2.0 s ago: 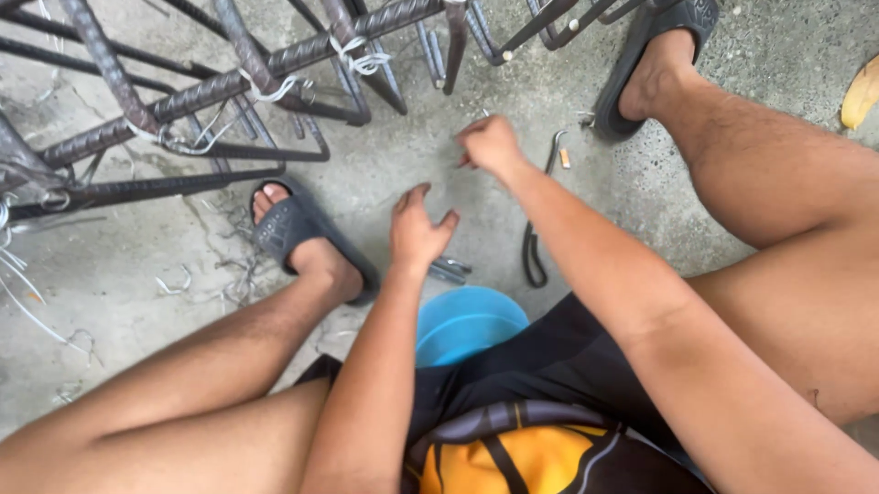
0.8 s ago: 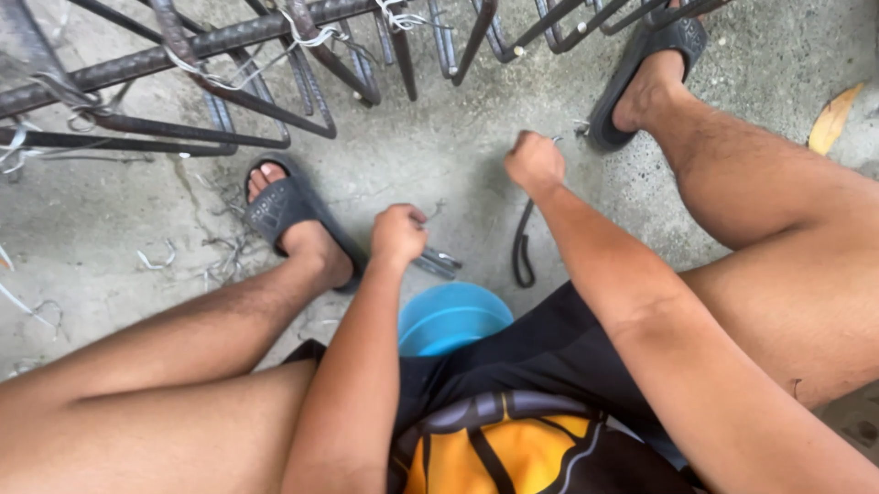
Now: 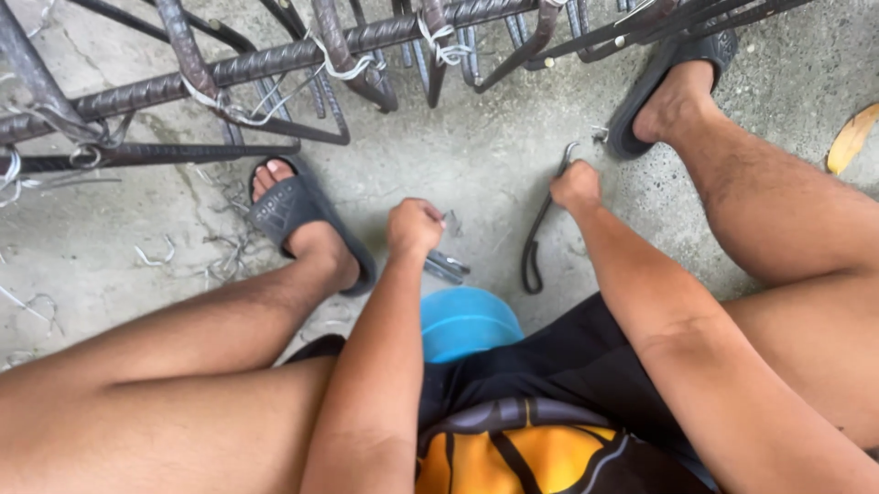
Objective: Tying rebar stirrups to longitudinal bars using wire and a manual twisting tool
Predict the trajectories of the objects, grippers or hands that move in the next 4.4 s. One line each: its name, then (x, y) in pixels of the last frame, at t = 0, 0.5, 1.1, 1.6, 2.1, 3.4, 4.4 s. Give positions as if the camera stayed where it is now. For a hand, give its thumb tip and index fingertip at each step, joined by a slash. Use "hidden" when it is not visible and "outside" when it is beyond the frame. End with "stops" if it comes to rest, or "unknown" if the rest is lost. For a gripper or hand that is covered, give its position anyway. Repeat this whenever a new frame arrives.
hooked rebar twisting tool with loop handle: (541, 213) (511, 217) (503, 244) (563, 239) (586, 251) (584, 186) hidden
short bent piece of tie wire: (448, 220) (434, 181) (435, 156) (442, 179) (441, 169) (452, 170) (444, 172)
left hand: (438, 222)/(440, 216) (421, 189)/(426, 183) (428, 168)/(434, 162) (439, 193)/(442, 187) (449, 187)/(450, 180) (456, 180)/(454, 176) (453, 191)/(455, 182)
right hand: (561, 175)/(570, 177) (510, 180)/(503, 166) (497, 194)/(498, 198) (557, 194)/(568, 193) (588, 236)/(597, 230) (594, 207)/(603, 201) (689, 276)/(684, 272)

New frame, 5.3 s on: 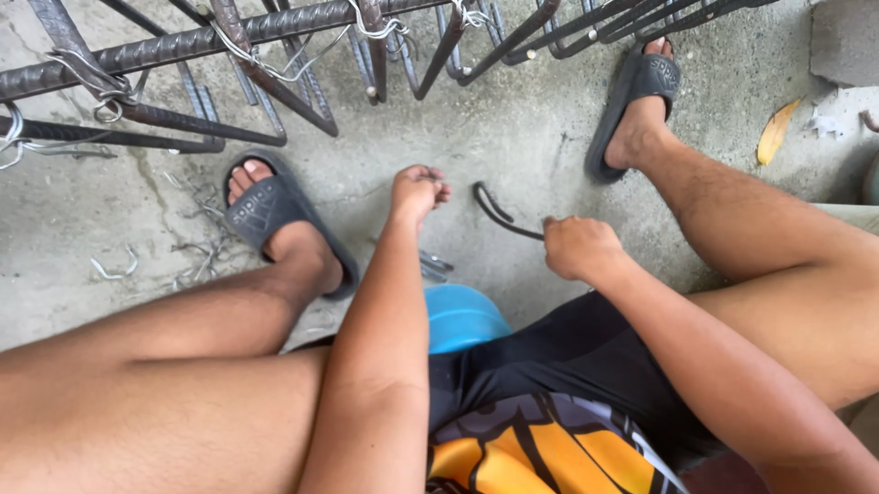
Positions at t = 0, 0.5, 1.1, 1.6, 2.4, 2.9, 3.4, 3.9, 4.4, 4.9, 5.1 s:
hooked rebar twisting tool with loop handle: (552, 237) (551, 220) (519, 199) (501, 195) (525, 195) (513, 210) (539, 179) (506, 209) (513, 200) (472, 205) (475, 208)
short bent piece of tie wire: (438, 178) (460, 176) (495, 203) (475, 200) (477, 202) (441, 182) (412, 166) (421, 177) (415, 171) (415, 181) (412, 182)
left hand: (436, 185)/(440, 178) (455, 170)/(466, 192) (493, 203)/(491, 235) (470, 196)/(467, 223) (480, 189)/(477, 212) (480, 199)/(480, 199) (403, 182)/(404, 183) (427, 192)/(429, 198) (415, 185)/(424, 190) (417, 199)/(418, 207) (416, 200)/(416, 209)
right hand: (559, 239)/(559, 231) (558, 218)/(568, 224) (501, 203)/(505, 229) (487, 196)/(498, 227) (509, 205)/(506, 218) (497, 218)/(498, 212) (535, 183)/(547, 185) (506, 216)/(517, 211) (512, 200)/(518, 206) (472, 208)/(482, 216) (474, 210)/(485, 216)

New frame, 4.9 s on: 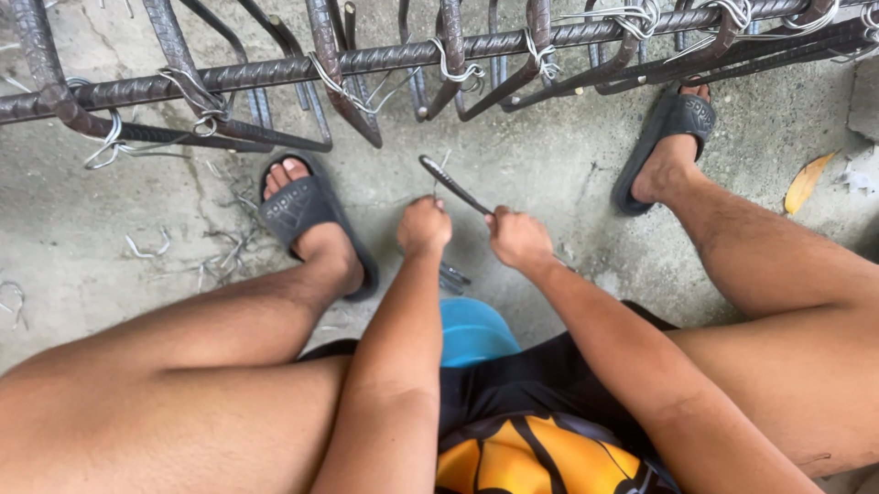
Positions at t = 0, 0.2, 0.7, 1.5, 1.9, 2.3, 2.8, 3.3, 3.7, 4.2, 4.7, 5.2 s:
hooked rebar twisting tool with loop handle: (493, 215) (495, 218) (485, 210) (491, 209) (495, 214) (476, 206) (518, 211) (837, 246) outside (476, 45) outside (377, 19)
short bent piece of tie wire: (437, 185) (434, 186) (436, 187) (440, 190) (439, 190) hidden hidden hidden outside outside outside outside
rectangular rebar stirrup: (71, 115) (71, 115) (71, 115) (71, 115) (71, 115) (71, 115) (71, 115) (71, 115) (71, 115) outside outside outside
left hand: (437, 204)/(438, 211) (436, 205)/(435, 214) (441, 203)/(443, 213) (440, 203)/(444, 212) (434, 210)/(442, 222) (439, 207)/(419, 209) (580, 408)/(575, 413) unknown
right hand: (493, 219)/(502, 227) (495, 220)/(505, 226) (485, 219)/(497, 225) (494, 214)/(505, 215) (495, 218)/(504, 218) (468, 213)/(482, 214) (490, 236)/(507, 201) (818, 335)/(851, 291) outside/(691, 14) (509, 85)/(503, 56) (437, 24)/(421, 19) (420, 42)/(400, 15)

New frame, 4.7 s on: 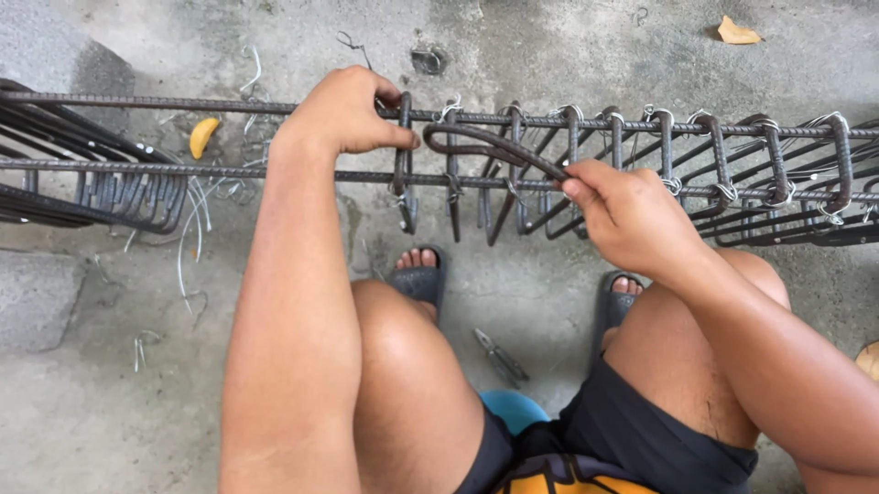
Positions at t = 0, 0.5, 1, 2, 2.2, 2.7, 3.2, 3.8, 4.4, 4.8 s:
hooked rebar twisting tool with loop handle: (560, 174) (553, 181) (553, 197) (588, 184) (574, 173) (592, 162) (617, 182) (629, 187) stops
short bent piece of tie wire: (357, 49) (357, 57) (341, 30) (421, 53) (404, 57) (361, 67) (360, 67) (368, 64) (380, 83) (386, 79)
left hand: (407, 147)/(394, 117) (404, 168)/(396, 115) (387, 115)/(390, 72) (415, 117)/(429, 110) (373, 74)/(388, 55) (348, 74)/(359, 57) (338, 83)/(356, 60) (323, 68)/(322, 31) (339, 63)/(341, 71) (345, 45)/(351, 39)
right hand: (574, 186)/(566, 183) (568, 191)/(562, 181) (566, 206)/(560, 196) (599, 201)/(589, 195) (577, 190)/(566, 182) (598, 183)/(583, 182) (628, 205)/(611, 204) (636, 206)/(621, 201) stops

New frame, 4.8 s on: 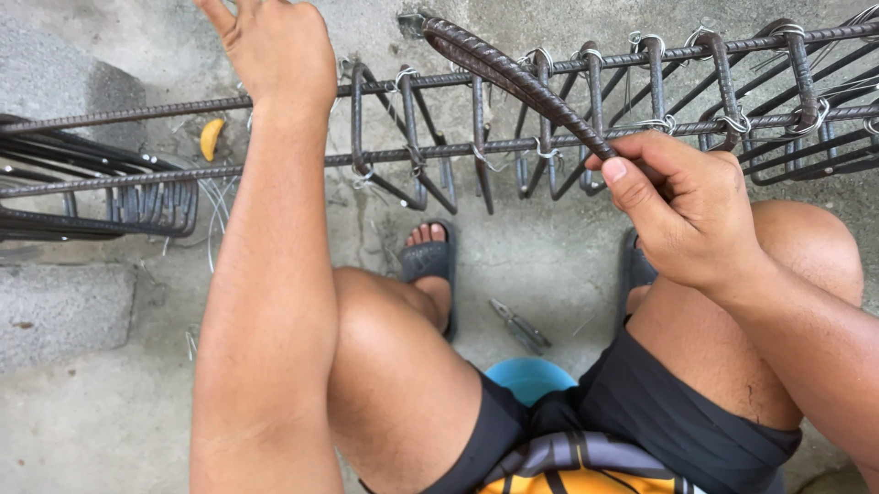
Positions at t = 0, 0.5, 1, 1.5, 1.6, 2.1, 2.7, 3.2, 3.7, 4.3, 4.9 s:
hooked rebar twisting tool with loop handle: (602, 151) (595, 153) (590, 154) (593, 139) (600, 135) (672, 119) (656, 157) (659, 179) (560, 227) (666, 117) (574, 103)
short bent piece of tie wire: (346, 63) (347, 67) (329, 55) (325, 40) (327, 38) (320, 60) (320, 44) (352, 64) (382, 70) (383, 70) hidden
left hand: (294, 35)/(300, 27) (317, 63)/(335, 65) (317, 46)/(320, 45) (334, 51)/(322, 38) (326, 52)/(327, 41) (303, 28)/(307, 13) (335, 55)/(327, 27) (351, 69)/(360, 53) (374, 56)/(380, 47) (369, 61)/(381, 54) (432, 71)/(413, 70)
right hand: (608, 169)/(596, 162) (600, 173)/(590, 167) (599, 171)/(588, 166) (605, 157)/(589, 159) (611, 153)/(598, 156) (643, 156)/(660, 136) (618, 166)/(614, 158) (623, 253)/(595, 166) (586, 276)/(522, 209) (631, 170)/(655, 141) (605, 129)/(582, 92)

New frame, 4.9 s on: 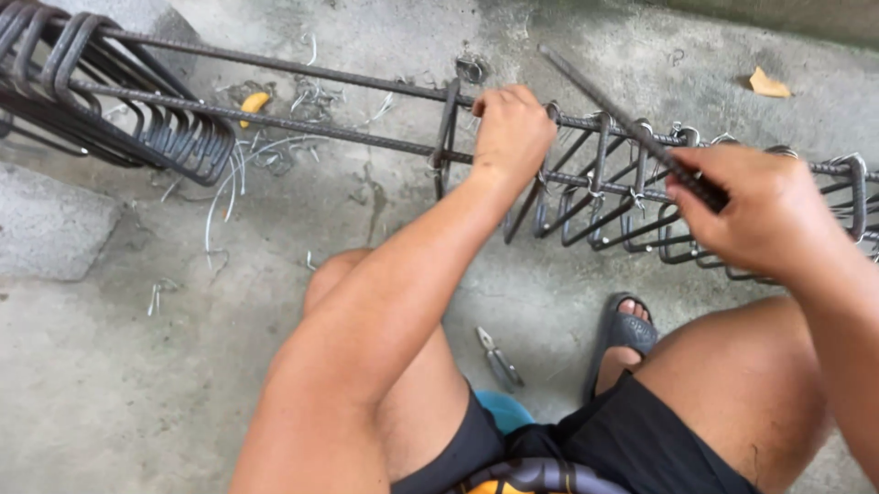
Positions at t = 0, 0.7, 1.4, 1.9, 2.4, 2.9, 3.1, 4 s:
hooked rebar twisting tool with loop handle: (666, 158) (606, 1) (583, 47) (594, 85) (595, 97) (639, 57) (639, 90) (655, 153)
left hand: (522, 111)/(504, 105) (544, 103)/(520, 92) (541, 108)/(537, 107) (476, 68)/(478, 88) (497, 120)/(497, 120) (481, 86)/(488, 86) (469, 97)/(474, 84) (427, 116)/(438, 76)
right hand: (686, 182)/(676, 151) outside/(659, 32) (588, 34)/(652, 68) (615, 116)/(617, 123) (594, 127)/(603, 135) (627, 94)/(648, 100) (652, 126)/(642, 120) (690, 182)/(703, 172)

